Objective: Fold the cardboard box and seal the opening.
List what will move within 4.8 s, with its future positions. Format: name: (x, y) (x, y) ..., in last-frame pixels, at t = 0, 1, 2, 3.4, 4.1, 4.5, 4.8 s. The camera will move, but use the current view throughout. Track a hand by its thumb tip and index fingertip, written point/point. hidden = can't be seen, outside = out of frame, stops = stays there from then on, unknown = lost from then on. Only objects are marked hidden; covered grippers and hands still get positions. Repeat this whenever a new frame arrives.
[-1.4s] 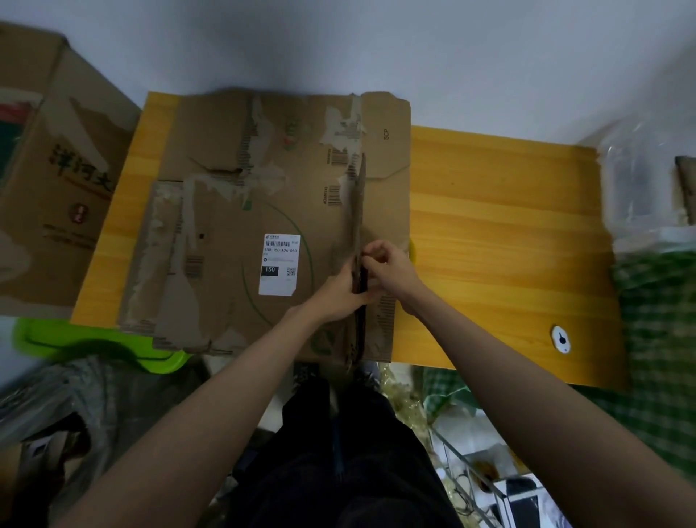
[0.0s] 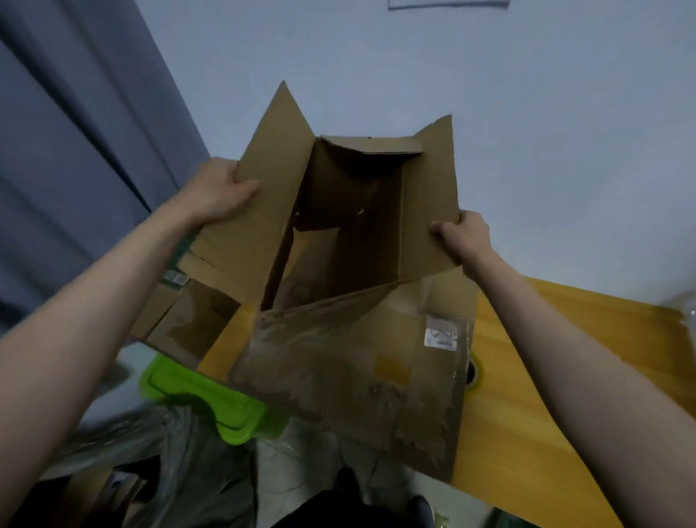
brown cardboard box with torn tape marks: (343, 234) (369, 242) (384, 241) (394, 248) (449, 220) (626, 247) (684, 311)
left hand: (262, 176)/(258, 187) (280, 174)/(275, 178) (317, 205)/(317, 183) (324, 144)/(331, 167) (416, 182)/(395, 178) (574, 217)/(548, 213) (637, 277)/(599, 264)
right hand: (432, 221)/(439, 221) (481, 182)/(493, 184) (509, 184)/(512, 194) (425, 230)/(443, 207) (522, 192)/(525, 186) outside outside

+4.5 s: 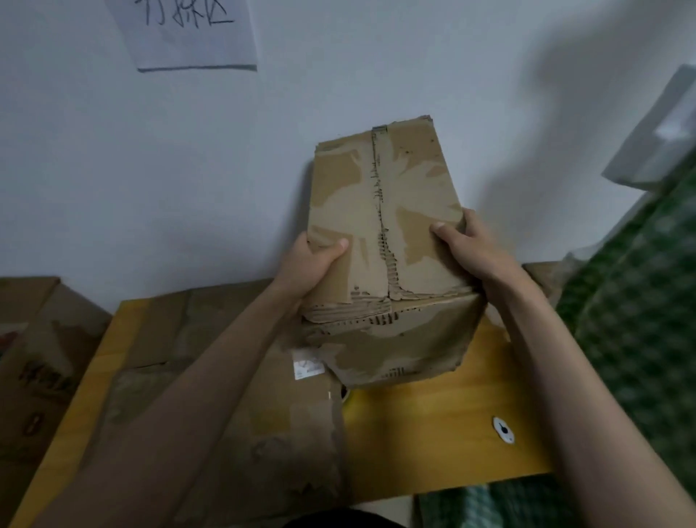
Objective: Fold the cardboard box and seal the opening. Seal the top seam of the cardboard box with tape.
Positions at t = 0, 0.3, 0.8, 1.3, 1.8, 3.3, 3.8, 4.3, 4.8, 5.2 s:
brown cardboard box with torn tape marks: (389, 250) (444, 282) (426, 292) (420, 290) (413, 297) (423, 327) (422, 324) (422, 322) (422, 323) (391, 338)
yellowish roll of packing tape: (346, 394) (346, 394) (346, 394) hidden hidden hidden (345, 380) (335, 384) (330, 339) (348, 285)
left hand: (347, 237)/(335, 236) (409, 268)/(389, 263) (402, 285)/(375, 268) (401, 307)/(371, 284) (387, 316)/(363, 295) (350, 321)/(363, 334) (342, 407)/(348, 401) (340, 410)/(327, 393) (327, 335)/(323, 352) (342, 291)/(342, 294)
right hand: (435, 219)/(440, 213) (489, 252)/(490, 248) (471, 280)/(472, 273) (465, 293)/(465, 286) (461, 299)/(456, 293) (464, 316)/(482, 300) (462, 317)/(480, 301) (460, 317)/(479, 302) (460, 316)/(478, 301) (432, 331)/(449, 311)

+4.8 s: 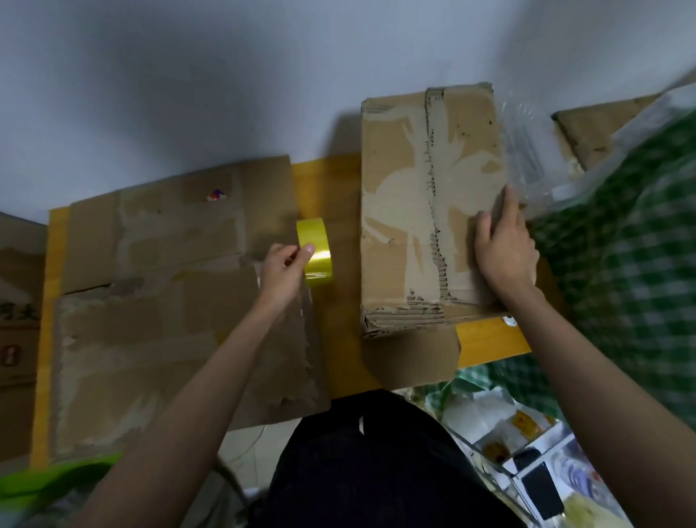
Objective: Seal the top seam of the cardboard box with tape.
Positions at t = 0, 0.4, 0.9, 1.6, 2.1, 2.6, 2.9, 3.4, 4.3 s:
brown cardboard box with torn tape marks: (433, 220) (393, 244) (384, 262) stops
yellowish roll of packing tape: (314, 248) (331, 187) (376, 174) (373, 182) (391, 151) (395, 146) (392, 151) (379, 177) (382, 208)
left hand: (311, 244)/(308, 263) (322, 196)/(321, 201) (368, 225)/(355, 205) (290, 131)/(320, 116) (308, 183)/(319, 143) (332, 190)/(326, 174) (322, 176)/(328, 174) (312, 167)/(320, 177) (329, 180)/(328, 163)
right hand: (486, 210)/(512, 185) (448, 234)/(471, 203) (417, 148)/(382, 170) (420, 147)/(381, 155) (437, 124)/(419, 141) (446, 121)/(403, 118) (447, 124)/(383, 129) (389, 224)/(399, 151) (394, 198)/(381, 183)

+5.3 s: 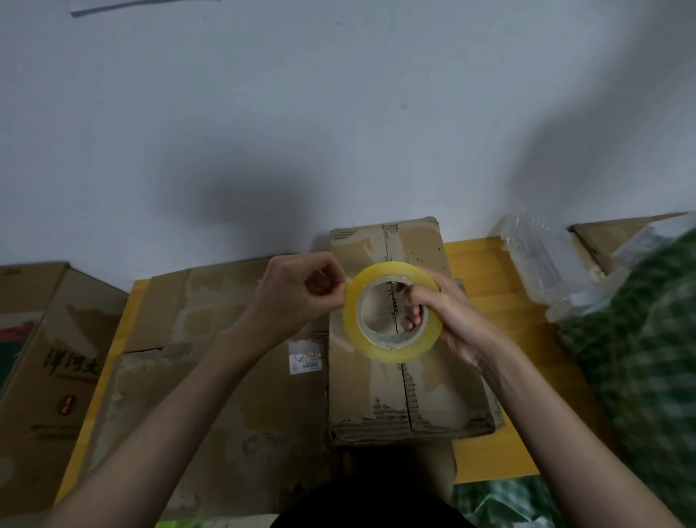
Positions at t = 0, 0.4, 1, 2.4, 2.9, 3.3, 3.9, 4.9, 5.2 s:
left hand: (339, 285)/(339, 285) (356, 290)/(349, 278) (348, 289)/(349, 283) (338, 288)/(341, 285) (339, 285)/(341, 292) (336, 282)/(337, 291) (334, 277)/(336, 286) (348, 285)/(349, 287) (350, 286)/(340, 296)
right hand: (402, 304)/(394, 292) (408, 310)/(395, 296) (406, 309)/(396, 298) (403, 306)/(401, 285) (402, 301)/(401, 278) (398, 303)/(395, 285) (406, 307)/(397, 289) (412, 308)/(405, 289) (416, 310)/(409, 287)

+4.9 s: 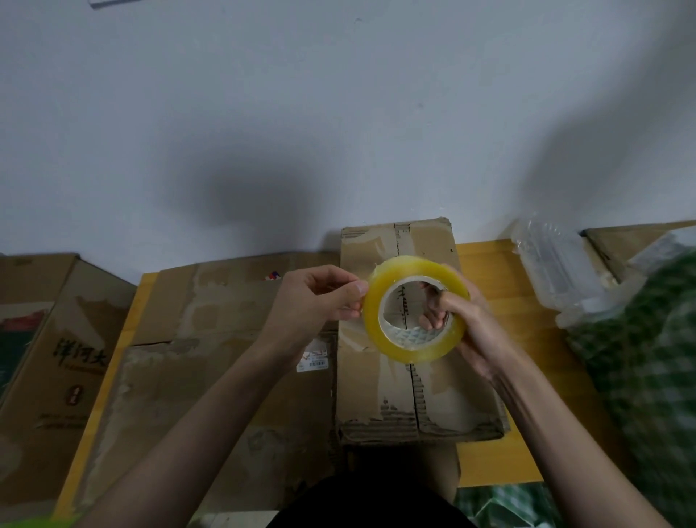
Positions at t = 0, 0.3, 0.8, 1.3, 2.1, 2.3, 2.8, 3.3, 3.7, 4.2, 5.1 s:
yellowish roll of packing tape: (416, 309) (417, 308) (411, 297) (414, 305) (414, 304) (411, 311) (402, 309) (406, 303) (412, 301) (411, 296) (408, 323)
left hand: (363, 286)/(364, 288) (366, 287)/(355, 297) (364, 275)/(357, 300) (372, 286)/(370, 282) (371, 284)/(371, 273) (380, 294)/(379, 280) (366, 283)/(361, 279) (361, 269)/(351, 271) (355, 251)/(355, 250) (363, 279)/(359, 280) (358, 307)/(349, 319)
right hand: (427, 311)/(420, 291) (431, 313)/(424, 289) (425, 310)/(420, 276) (425, 312)/(422, 286) (428, 312)/(423, 286) (422, 318)/(422, 291) (416, 314)/(411, 288) (421, 307)/(414, 281) (424, 313)/(422, 286) (425, 303)/(424, 278) (425, 331)/(421, 306)

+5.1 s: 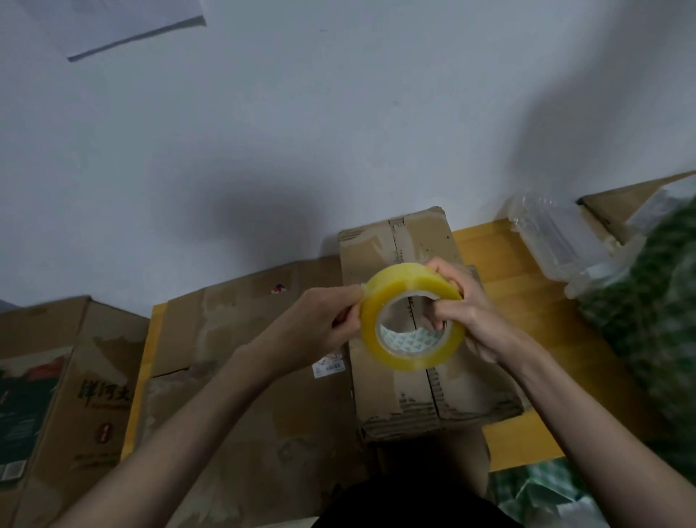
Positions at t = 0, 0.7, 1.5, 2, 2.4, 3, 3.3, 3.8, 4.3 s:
yellowish roll of packing tape: (412, 316) (439, 335) (405, 287) (406, 249) (407, 254) (406, 259) (402, 258) (423, 325) (433, 366)
left hand: (361, 307)/(353, 320) (333, 291)/(337, 289) (364, 221)/(352, 217) (385, 204)/(383, 198) (390, 216)/(387, 216) (392, 223)/(392, 228) (388, 227)/(386, 232) (387, 218)/(380, 227) (388, 218)/(386, 224)
right hand: (430, 321)/(423, 297) (425, 326)/(427, 312) (388, 289)/(410, 266) (396, 227)/(404, 237) (394, 223)/(400, 240) (388, 233)/(390, 250) (389, 234)/(389, 249) (410, 299)/(410, 311) (424, 351)/(420, 354)

